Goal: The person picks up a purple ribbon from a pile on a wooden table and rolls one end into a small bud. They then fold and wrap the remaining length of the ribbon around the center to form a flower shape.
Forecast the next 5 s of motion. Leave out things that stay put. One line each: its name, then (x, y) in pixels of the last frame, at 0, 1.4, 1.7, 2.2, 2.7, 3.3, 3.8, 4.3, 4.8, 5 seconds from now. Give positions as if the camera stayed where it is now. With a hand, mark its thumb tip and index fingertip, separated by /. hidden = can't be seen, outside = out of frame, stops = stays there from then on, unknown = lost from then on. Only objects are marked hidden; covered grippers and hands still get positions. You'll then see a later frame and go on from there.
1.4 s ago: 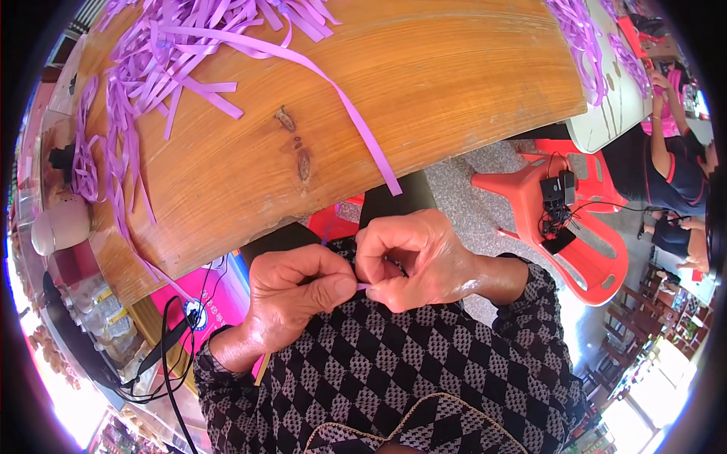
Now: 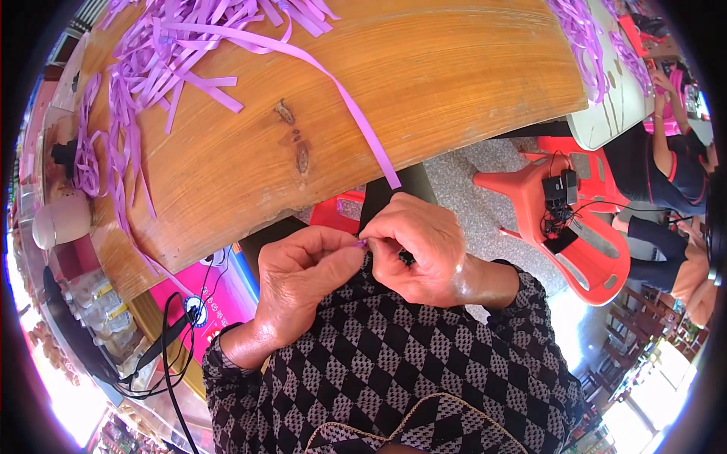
purple ribbon: (362, 243) (332, 231) (364, 228) (354, 221) (340, 220) (353, 188) (355, 189) (355, 185) (343, 184) (327, 182)
left hand: (356, 248)/(358, 245) (244, 206)/(204, 150) (354, 242)/(351, 225) (262, 247)/(253, 238) (245, 249)/(237, 250) (141, 262)/(138, 265) (133, 263)/(130, 263) (111, 252)/(114, 249) (116, 238)/(121, 233) (97, 230)/(104, 220)
right hand: (377, 240)/(370, 234) (386, 235)/(390, 215) (366, 242)/(362, 215) (424, 226)/(430, 188) (433, 210)/(435, 190) (563, 152)/(563, 143) (575, 153)/(575, 143) (599, 154)/(594, 142) (596, 132)/(592, 130) (580, 135)/(574, 137)

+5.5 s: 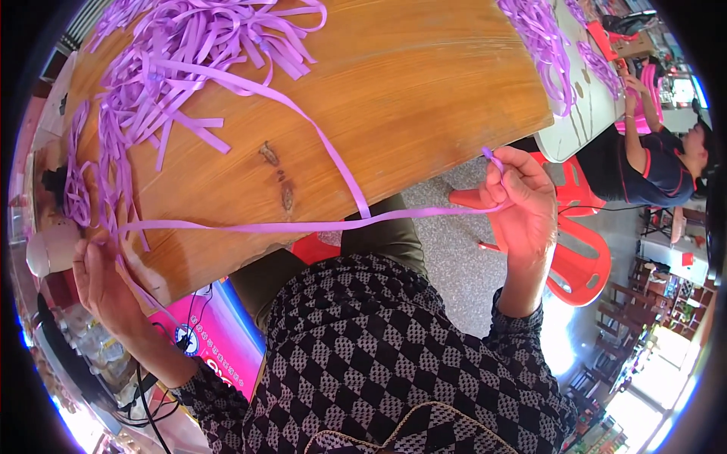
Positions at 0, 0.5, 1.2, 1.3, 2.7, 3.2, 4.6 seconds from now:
purple ribbon: (324, 226) (247, 248) (380, 232) (382, 233) (335, 250) (331, 220) (305, 236)
left hand: (90, 254)/(87, 235) (385, 241)/(369, 188) (358, 260)/(358, 257) (353, 267)/(352, 264) (126, 342)/(118, 318) (159, 263)/(156, 252) (308, 247)/(295, 243)
right hand: (511, 170)/(498, 148) (388, 210)/(401, 143) (444, 160)/(436, 136) (463, 153)/(456, 131) (580, 141)/(576, 137) (557, 150)/(553, 144) (333, 247)/(318, 225)

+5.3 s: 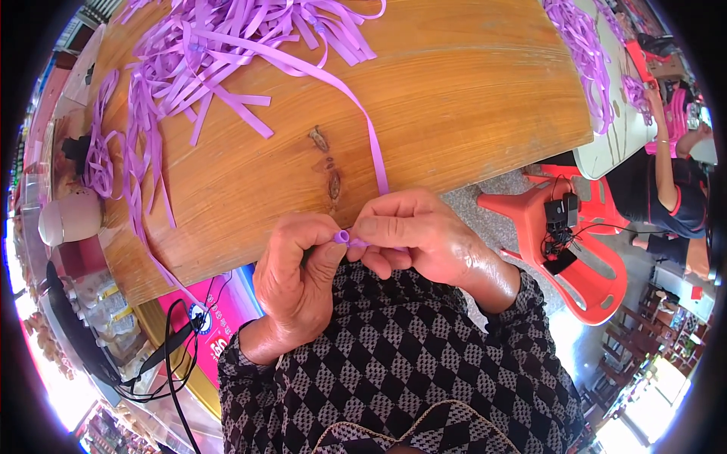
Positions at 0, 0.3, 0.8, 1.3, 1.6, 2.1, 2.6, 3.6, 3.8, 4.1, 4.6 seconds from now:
purple ribbon: (344, 237) (345, 238) (369, 251) (362, 259) (359, 255) (357, 250) (355, 256) (361, 245) (356, 248) (353, 251) (344, 262)
left hand: (346, 240)/(329, 235) (345, 242)/(331, 237) (342, 265)/(337, 253) (352, 268)/(346, 257) (353, 268)/(352, 248) (351, 261)/(349, 242) (352, 263)/(349, 249) (351, 251)/(356, 245) (346, 248)/(354, 235) (341, 250)/(355, 249) (335, 258)/(343, 260)
right hand: (359, 228)/(355, 249) (356, 233)/(358, 254) (383, 257)/(387, 251) (377, 268)/(382, 264) (373, 266)/(378, 260) (368, 259)/(367, 243) (381, 259)/(364, 247) (368, 249)/(368, 239) (369, 247)/(363, 231) (368, 253)/(365, 243) (358, 255)/(354, 245)

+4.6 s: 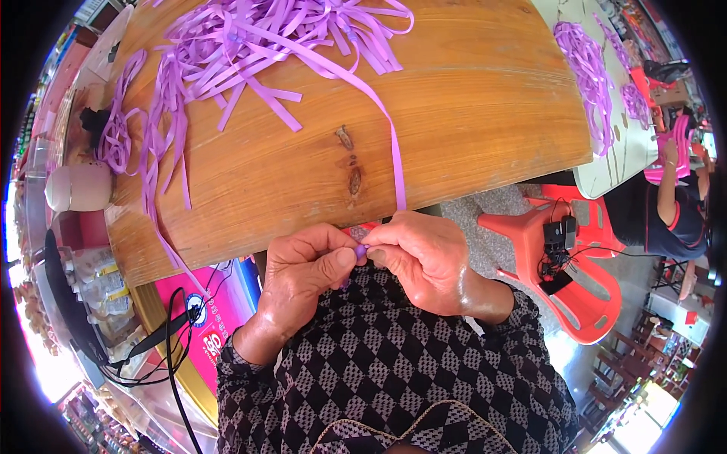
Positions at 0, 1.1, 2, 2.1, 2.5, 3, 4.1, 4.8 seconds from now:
purple ribbon: (360, 253) (74, 95) hidden hidden hidden hidden hidden hidden
purple ribbon: (384, 110) (384, 110) (384, 110) (366, 115) (394, 199) (392, 203) (351, 218) (362, 229)
left hand: (352, 249)/(357, 253) (197, 245)/(155, 199) (247, 193)/(239, 171) (285, 188)/(277, 160) (381, 191)/(415, 151) (336, 208)/(322, 205) (370, 241)/(368, 223) (354, 222)/(352, 199)

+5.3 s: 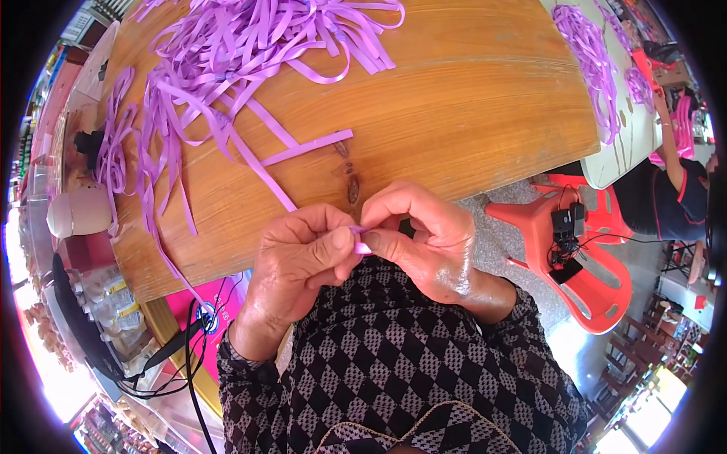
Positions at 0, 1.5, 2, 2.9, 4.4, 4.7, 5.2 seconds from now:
purple ribbon: (359, 241) (358, 237) (342, 253) (366, 248) (372, 241) (369, 245) (372, 249)
left hand: (347, 223)/(356, 236) (342, 258)/(355, 226) (284, 258)/(283, 222) (354, 251)/(357, 241) (366, 240)/(369, 246) (364, 239)/(369, 246) (360, 256)/(365, 249)
right hand: (364, 243)/(364, 215) (374, 243)/(382, 233) (389, 269)/(398, 259) (382, 250)/(396, 243) (375, 249)/(387, 228) (376, 249)/(385, 235) (384, 245)/(389, 240)

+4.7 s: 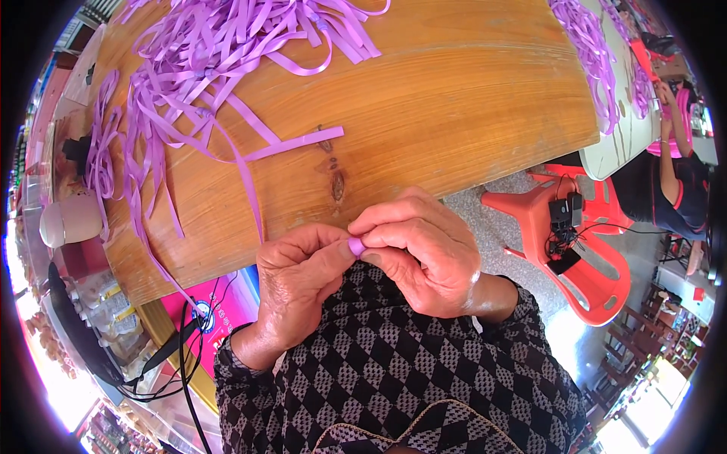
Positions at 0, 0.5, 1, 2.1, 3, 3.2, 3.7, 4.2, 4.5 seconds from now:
purple ribbon: (356, 245) (359, 249) (362, 253) (360, 254) (366, 266) (361, 273) (365, 273) (371, 271) (376, 270)
left hand: (350, 239)/(356, 245) (346, 257)/(351, 249) (355, 267)/(354, 249) (355, 258)/(350, 249) (352, 270)/(355, 265) (352, 272)/(352, 266) (359, 268)/(358, 265) (362, 274)/(360, 264) (367, 272)/(366, 262)
right hand: (362, 250)/(371, 235) (371, 245)/(375, 240) (371, 250)/(380, 243) (368, 262)/(373, 238) (370, 268)/(373, 255) (375, 268)/(375, 258) (368, 282)/(372, 259) (379, 279)/(383, 258) (388, 274)/(390, 258)

